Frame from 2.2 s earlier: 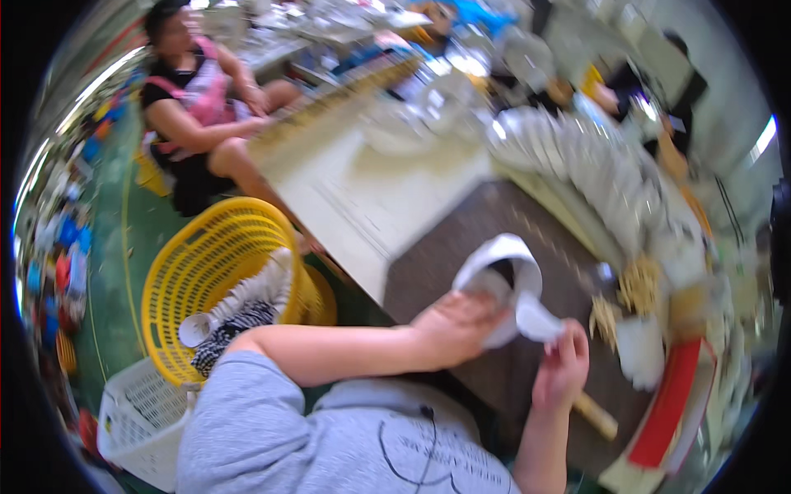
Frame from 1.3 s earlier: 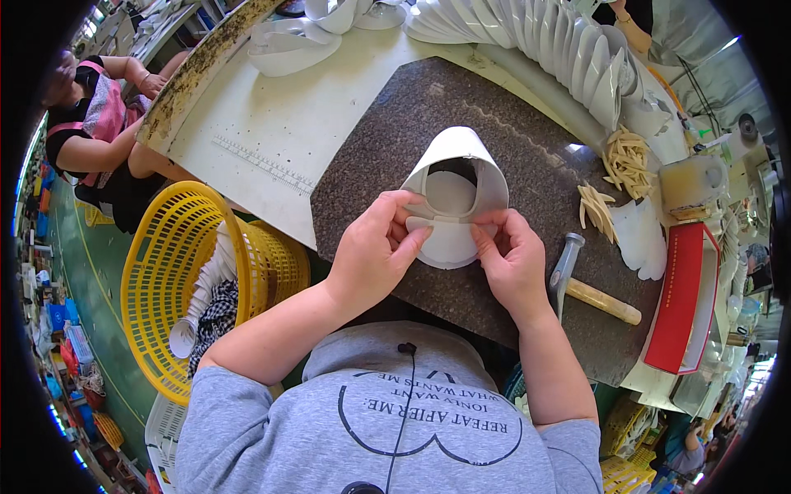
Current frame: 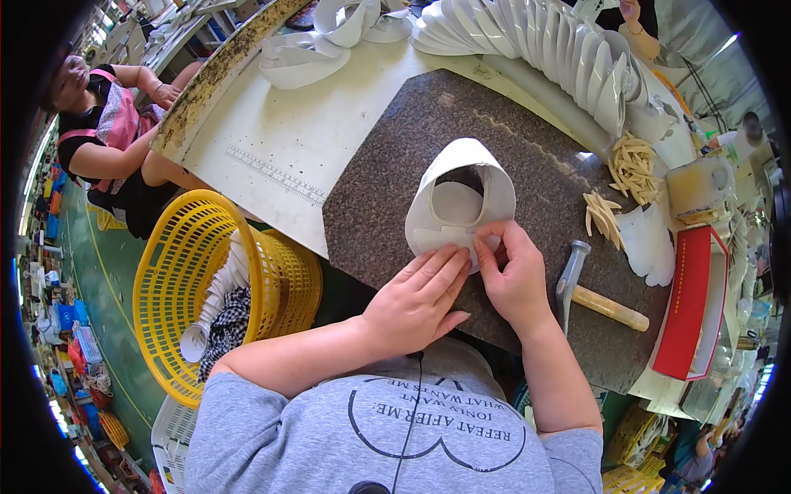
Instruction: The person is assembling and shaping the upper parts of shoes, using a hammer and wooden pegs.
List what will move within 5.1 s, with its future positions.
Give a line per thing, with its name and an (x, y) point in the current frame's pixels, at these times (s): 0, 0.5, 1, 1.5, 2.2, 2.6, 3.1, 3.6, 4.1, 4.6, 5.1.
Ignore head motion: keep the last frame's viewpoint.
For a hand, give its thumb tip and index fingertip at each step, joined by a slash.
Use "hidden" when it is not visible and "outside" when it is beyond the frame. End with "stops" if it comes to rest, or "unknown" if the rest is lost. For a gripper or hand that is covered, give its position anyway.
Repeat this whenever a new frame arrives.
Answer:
white shoe upper: (460, 204) (461, 208) (445, 238) (450, 193) (519, 170) (513, 166) (501, 228) (502, 234) (504, 233) (518, 246) (522, 246)
small tan strip: hidden hidden hidden hidden hidden (617, 275) (475, 258) (471, 255) (474, 252) hidden hidden
left hand: (458, 313)/(469, 271) (427, 271)/(431, 252) (405, 188)/(412, 204) (386, 231)/(396, 218) (498, 243)/(527, 220) (496, 255)/(515, 220) (459, 301)/(473, 278) (462, 308)/(469, 283) (463, 306)/(474, 277) (461, 309)/(477, 283) (462, 302)/(478, 269)
right hand: (483, 246)/(487, 235) (491, 233)/(494, 226) (492, 284)/(496, 267) (475, 279)/(464, 248) (593, 230)/(599, 217) (627, 276)/(628, 269) (508, 285)/(510, 267) (491, 268)/(491, 248) (495, 274)/(492, 252) (501, 280)/(506, 260) (503, 300)/(508, 264)

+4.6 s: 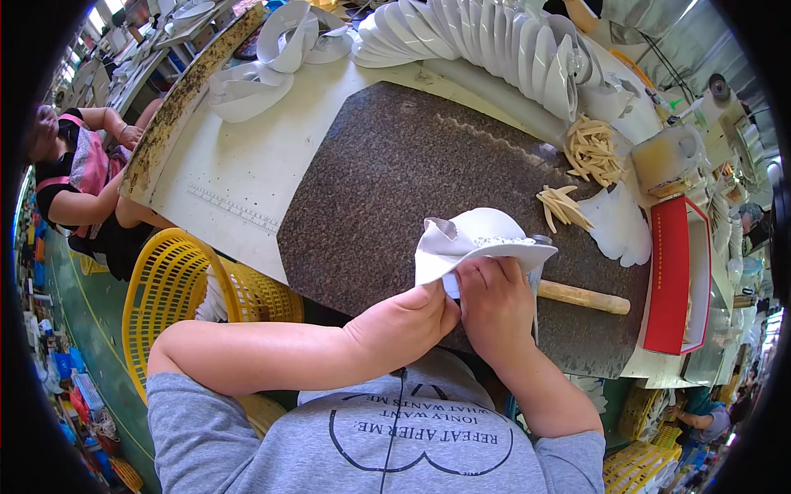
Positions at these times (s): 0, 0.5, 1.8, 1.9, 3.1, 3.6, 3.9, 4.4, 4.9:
white shoe upper: (476, 249) (481, 249) (424, 249) (426, 248) (484, 223) (490, 213) (480, 220) (472, 222) (439, 213)
left hand: (426, 319)/(438, 292) (427, 312)/(438, 278) (401, 326)/(403, 295) (402, 328)/(405, 298) (460, 201)/(452, 202) (458, 244)/(444, 222) (449, 262)/(438, 232) (423, 293)/(427, 274) (394, 267)/(403, 247)
right hand: (463, 286)/(466, 265) (469, 305)/(467, 269) (428, 286)/(423, 272) (426, 284)/(426, 271) (465, 276)/(469, 242) (498, 252)/(494, 222) (477, 266)/(468, 239) (449, 292)/(450, 248) (431, 260)/(429, 237)

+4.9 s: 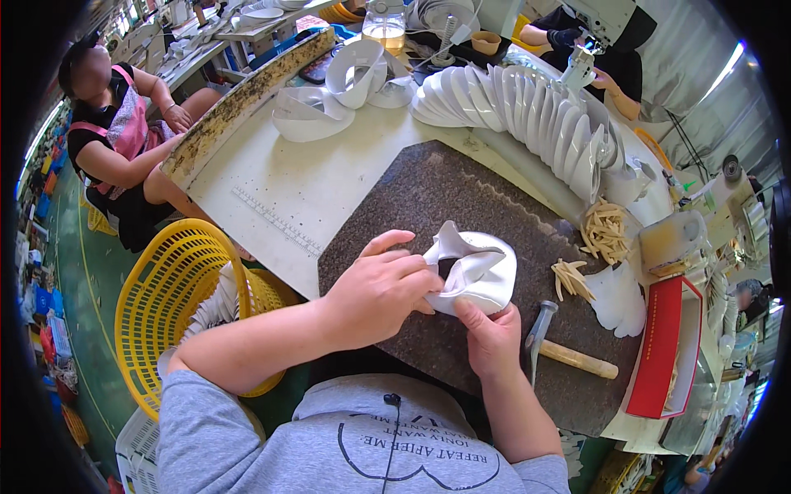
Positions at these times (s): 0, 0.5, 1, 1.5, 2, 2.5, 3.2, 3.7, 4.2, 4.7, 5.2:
white shoe upper: (471, 269) (457, 279) (459, 276) (448, 269) (449, 274) (448, 271) (490, 276) (499, 268) (492, 279) (417, 274) (415, 274)
left hand: (423, 309)/(436, 293) (424, 316)/(438, 302) (424, 312)/(438, 296) (419, 313)/(419, 311) (446, 324)/(425, 323) (445, 261)/(450, 275) (465, 278)/(463, 269) (482, 260)/(481, 251) (468, 299)/(472, 285) (386, 319)/(398, 305) (407, 333)/(414, 319)
right hand: (457, 308)/(457, 288) (461, 309)/(452, 292) (461, 303)/(456, 289) (456, 299)/(457, 286) (466, 299)/(472, 283) (453, 318)/(461, 305) (466, 314)/(469, 289) (503, 294)/(497, 271) (480, 312)/(475, 284) (434, 331)/(440, 315) (429, 332)/(433, 318)

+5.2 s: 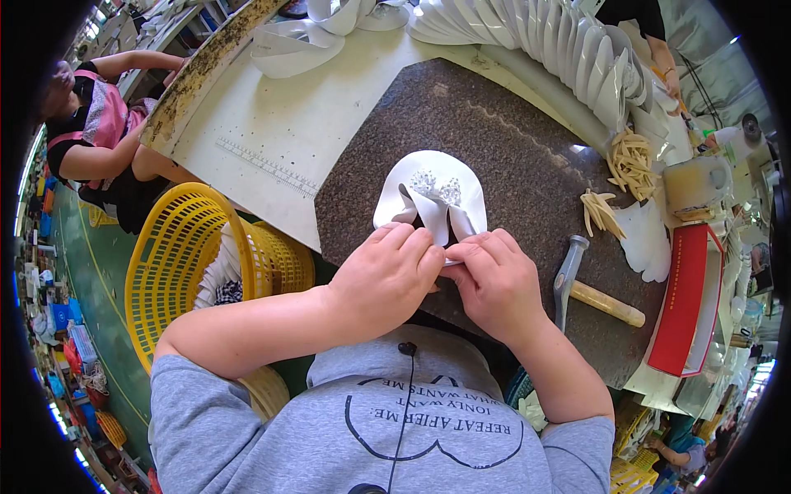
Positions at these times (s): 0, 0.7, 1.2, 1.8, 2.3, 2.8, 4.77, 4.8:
white shoe upper: (430, 205) (440, 185) (432, 235) (437, 238) (441, 239) (441, 240) (471, 226) (482, 226)
left hand: (425, 275)/(432, 257) (387, 158)/(404, 141) (437, 150)/(443, 143) (402, 294)/(415, 278) (404, 280)/(432, 260) (387, 325)/(396, 289) (466, 287)/(480, 256) (468, 286)/(481, 255)
right hand: (450, 272)/(454, 256) (446, 222)/(440, 199) (442, 307)/(433, 294) (455, 295)/(445, 263) (465, 296)/(454, 276) (463, 309)/(450, 288) (528, 224)/(535, 198) (534, 228)/(539, 201)

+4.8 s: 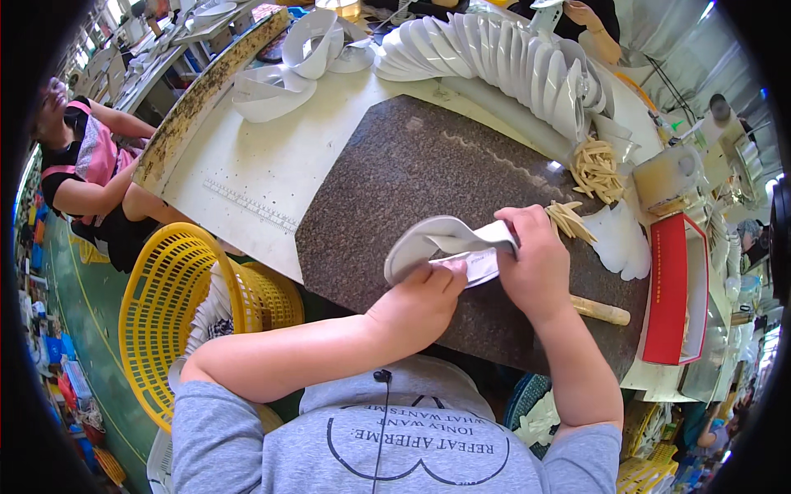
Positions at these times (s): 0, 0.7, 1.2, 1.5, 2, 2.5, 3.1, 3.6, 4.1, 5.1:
white shoe upper: (450, 251) (479, 239) (463, 220) (450, 236) (441, 257) (429, 265) (435, 260) (431, 266) (430, 265) (448, 262)
left hand: (443, 308)/(452, 279) (491, 288)/(497, 265) (420, 271)/(421, 254) (402, 292)/(400, 269) (404, 275)/(410, 247) (386, 292)/(401, 267) (406, 278)/(409, 264) (392, 292)/(399, 273) (380, 301)/(395, 285) (421, 313)/(436, 281)
right hand: (500, 246)/(502, 220) (505, 249)/(511, 234) (467, 288)/(473, 255) (466, 273)/(454, 246) (454, 289)/(453, 266) (443, 309)/(442, 288) (440, 296)/(439, 275) (438, 311)/(436, 291) (433, 304)/(427, 277) (472, 319)/(468, 293)

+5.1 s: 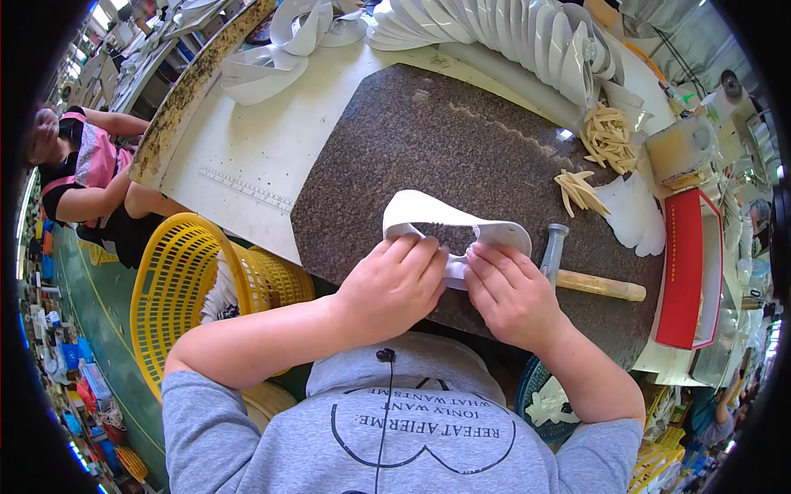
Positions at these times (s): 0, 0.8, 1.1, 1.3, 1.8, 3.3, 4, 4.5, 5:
white shoe upper: (454, 236) (456, 236) (432, 226) (440, 226) (445, 220) (420, 198) (425, 209) (419, 221) (449, 171)
hammer with wooden handle: (586, 283) (586, 283) (586, 283) (586, 283) (586, 283) (586, 283) (543, 291) (481, 280) (530, 229)
left hand: (427, 291)/(441, 255) (425, 302)/(454, 267) (387, 292)/(416, 275) (391, 275)/(417, 261) (399, 245)/(414, 228) (382, 132)/(388, 138) (421, 175)/(403, 192) (400, 217)/(388, 222) (436, 183)/(421, 174)
right hand: (481, 296)/(475, 268) (485, 307)/(477, 281) (444, 294)/(441, 267) (425, 304)/(440, 255) (417, 318)/(442, 259) (403, 314)/(424, 295) (547, 303)/(555, 281) (489, 311)/(501, 291) (532, 261)/(542, 251)

